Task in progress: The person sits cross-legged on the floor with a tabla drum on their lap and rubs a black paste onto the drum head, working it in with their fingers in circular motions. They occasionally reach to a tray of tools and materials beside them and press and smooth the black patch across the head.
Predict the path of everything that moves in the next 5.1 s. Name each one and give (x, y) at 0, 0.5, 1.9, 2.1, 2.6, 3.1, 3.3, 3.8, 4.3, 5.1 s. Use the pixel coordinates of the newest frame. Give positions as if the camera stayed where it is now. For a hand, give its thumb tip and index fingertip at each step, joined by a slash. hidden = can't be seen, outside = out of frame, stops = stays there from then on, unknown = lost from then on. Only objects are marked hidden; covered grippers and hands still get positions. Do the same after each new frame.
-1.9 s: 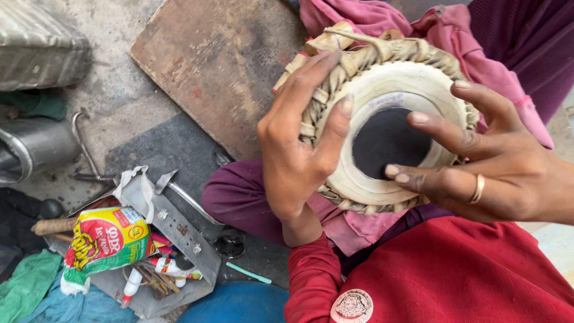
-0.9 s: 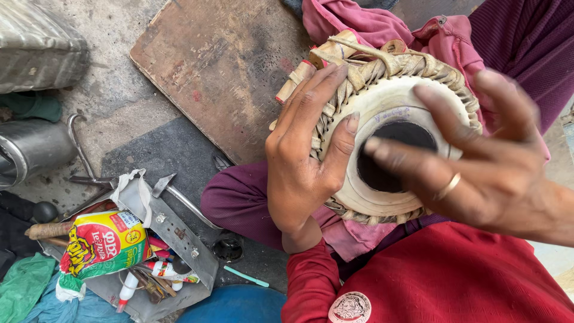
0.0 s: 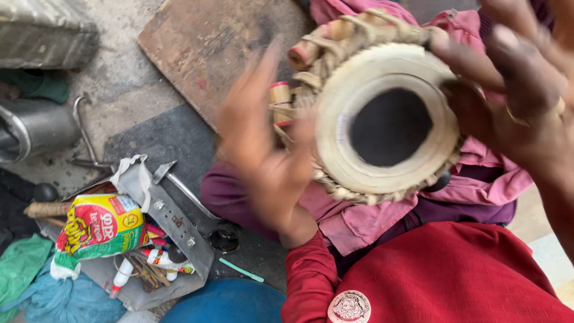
left hand: (305, 101)/(278, 66) (360, 110)/(339, 49) (352, 100)/(338, 49) (349, 96)/(339, 50) (348, 104)/(340, 50) (347, 108)/(338, 51) (350, 107)/(341, 51) (347, 103)/(339, 51) (344, 105)/(337, 48) (340, 93)/(336, 49)
right hand: (455, 92)/(448, 61) (430, 180)/(412, 163) (453, 148)/(432, 141) (443, 172)/(430, 162) (418, 161)/(393, 134) (423, 176)/(406, 167) (414, 174)/(390, 151) (445, 179)/(431, 169) (436, 145)/(423, 117) (429, 153)/(427, 132)

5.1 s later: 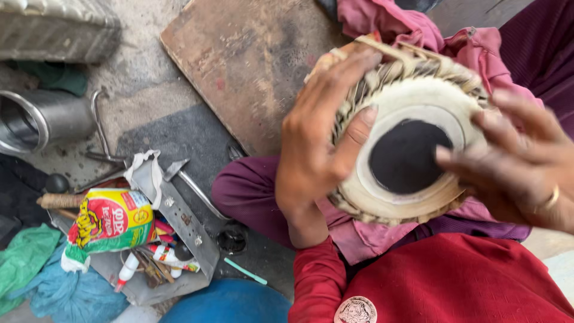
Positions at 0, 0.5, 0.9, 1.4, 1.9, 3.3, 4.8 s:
left hand: (367, 103)/(366, 60) (371, 98)/(371, 58) (370, 103)/(370, 60) (367, 105)/(369, 61) (362, 104)/(366, 58) (351, 100)/(364, 61) (373, 130)/(363, 68)
right hand: (449, 167)/(450, 147) (431, 195)/(405, 176) (459, 158)/(438, 142) (450, 179)/(428, 176) (414, 173)/(390, 153) (444, 193)/(429, 176) (448, 181)/(434, 171)

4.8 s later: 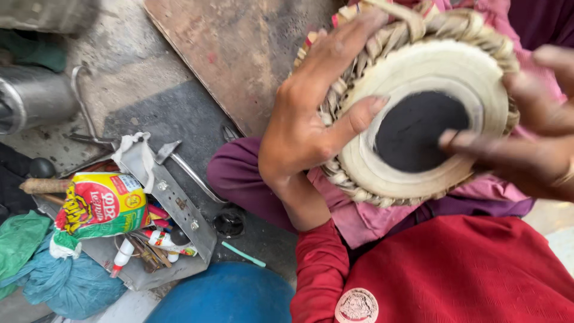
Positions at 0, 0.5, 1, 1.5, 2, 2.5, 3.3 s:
tabla drum with laced rim: (417, 112) (423, 107) (423, 110) (422, 112) (424, 112) (424, 114) (402, 91)
left hand: (381, 102)/(373, 29) (382, 95)/(374, 26) (371, 97)/(372, 25) (367, 112)/(373, 27) (370, 111)/(372, 29) (371, 104)/(372, 31) (343, 66)/(346, 6)
right hand: (457, 158)/(443, 147) (430, 143)/(396, 133) (474, 162)/(483, 138) (467, 155)/(496, 116) (460, 164)/(501, 120) (441, 192)/(510, 128) (437, 166)/(431, 136)

